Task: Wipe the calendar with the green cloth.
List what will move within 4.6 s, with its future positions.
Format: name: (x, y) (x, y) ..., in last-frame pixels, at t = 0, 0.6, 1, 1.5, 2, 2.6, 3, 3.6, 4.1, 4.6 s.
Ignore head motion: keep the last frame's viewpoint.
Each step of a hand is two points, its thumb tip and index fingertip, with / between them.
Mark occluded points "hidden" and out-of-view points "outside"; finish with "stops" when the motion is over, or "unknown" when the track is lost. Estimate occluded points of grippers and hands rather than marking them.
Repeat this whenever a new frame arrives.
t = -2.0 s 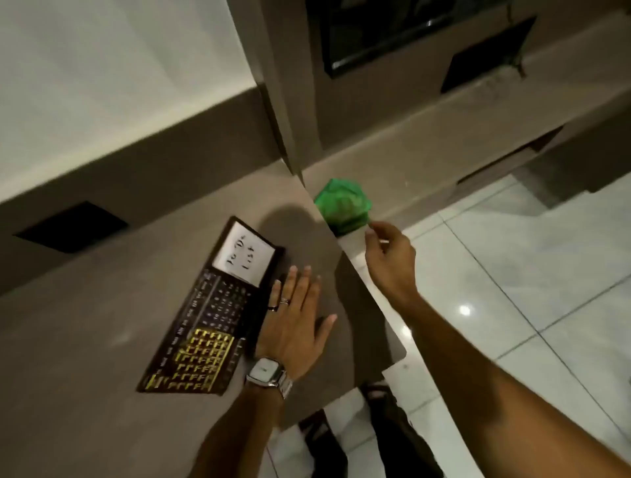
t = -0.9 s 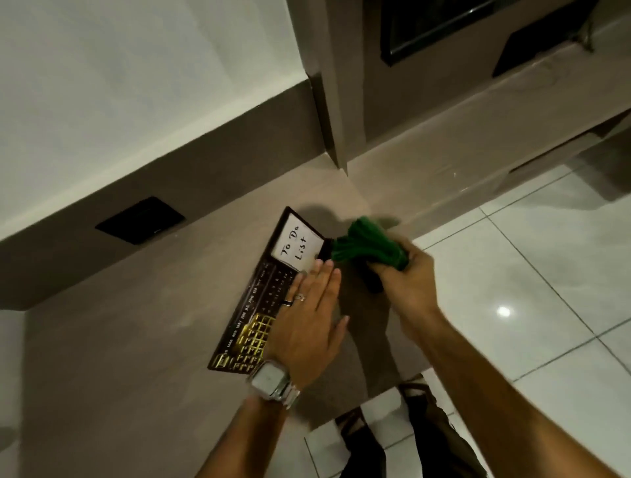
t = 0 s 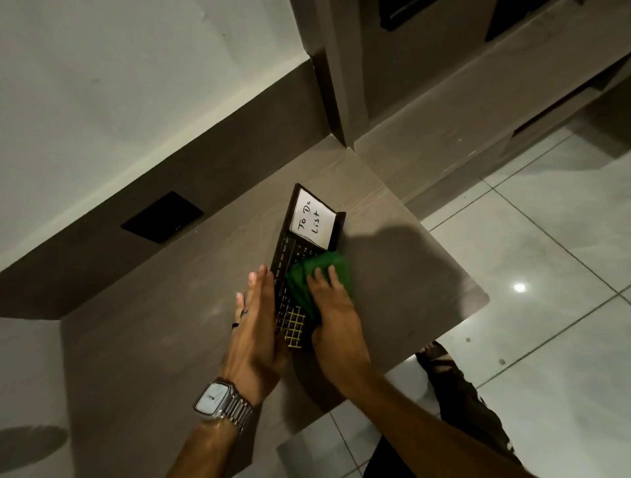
green cloth: (319, 281) (310, 231) (324, 287) (336, 279) (335, 289) (327, 292) (321, 296) (338, 246) (335, 258) (328, 276)
right hand: (320, 317)/(311, 267) (319, 268)/(294, 234) (333, 332)/(303, 301) (352, 326)/(324, 304) (336, 328)/(320, 313) (345, 303)/(326, 273) (333, 308)/(323, 288) (350, 264)/(330, 248) (341, 284)/(327, 266) (341, 293)/(330, 280)

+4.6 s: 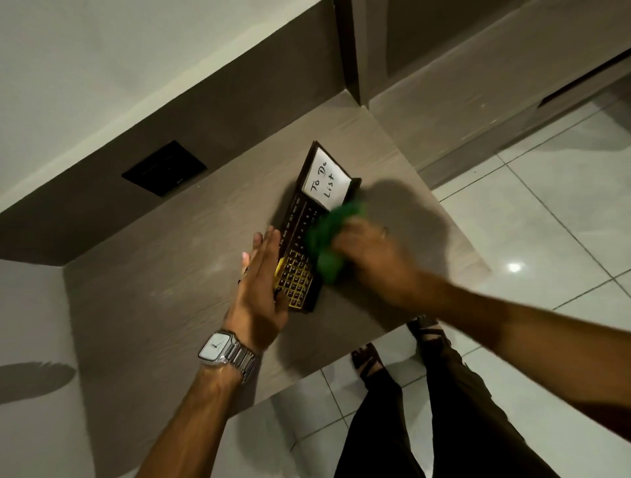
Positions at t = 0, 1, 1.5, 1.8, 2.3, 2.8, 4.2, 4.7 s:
green cloth: (333, 239) (317, 314) (352, 227) (345, 224) (397, 185) (384, 181) (319, 240) (313, 269)
right hand: (345, 257)/(336, 243) (335, 325)/(310, 312) (353, 237)/(366, 208) (356, 222)/(361, 211) (402, 195)/(421, 180) (388, 186)/(405, 174) (327, 285)/(320, 233) (323, 313)/(289, 276)

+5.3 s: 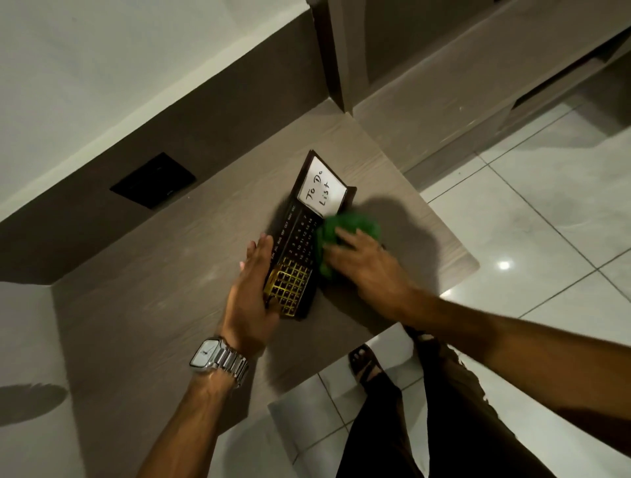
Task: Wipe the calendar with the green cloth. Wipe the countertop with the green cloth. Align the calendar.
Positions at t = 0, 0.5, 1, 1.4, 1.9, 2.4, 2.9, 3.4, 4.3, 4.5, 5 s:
green cloth: (346, 239) (386, 161) (378, 183) (372, 188) (362, 205) (329, 368) (408, 248) (421, 116) (392, 131) stops
dark desk calendar with To Do List panel: (304, 237) (310, 237) (310, 237) (308, 237) (308, 235) (309, 237) (308, 239) (298, 243) (298, 243) (307, 236) (291, 240)
left hand: (272, 300)/(262, 235) (275, 298)/(266, 232) (275, 297)/(266, 231) (275, 297)/(265, 233) (274, 295)/(266, 231) (275, 294)/(266, 229) (292, 286)/(257, 222) (420, 250)/(396, 208) (387, 231)/(368, 184) (312, 226)/(285, 192) (220, 292)/(220, 293)
right hand: (355, 277)/(326, 254) (388, 183)/(375, 172) (376, 209)/(361, 200) (365, 214)/(353, 196) (349, 239)/(341, 225) (344, 389)/(313, 390) (427, 239)/(419, 218) (432, 119)/(431, 93) (343, 144)/(329, 138) (328, 155)/(317, 159) (327, 160)/(320, 168)

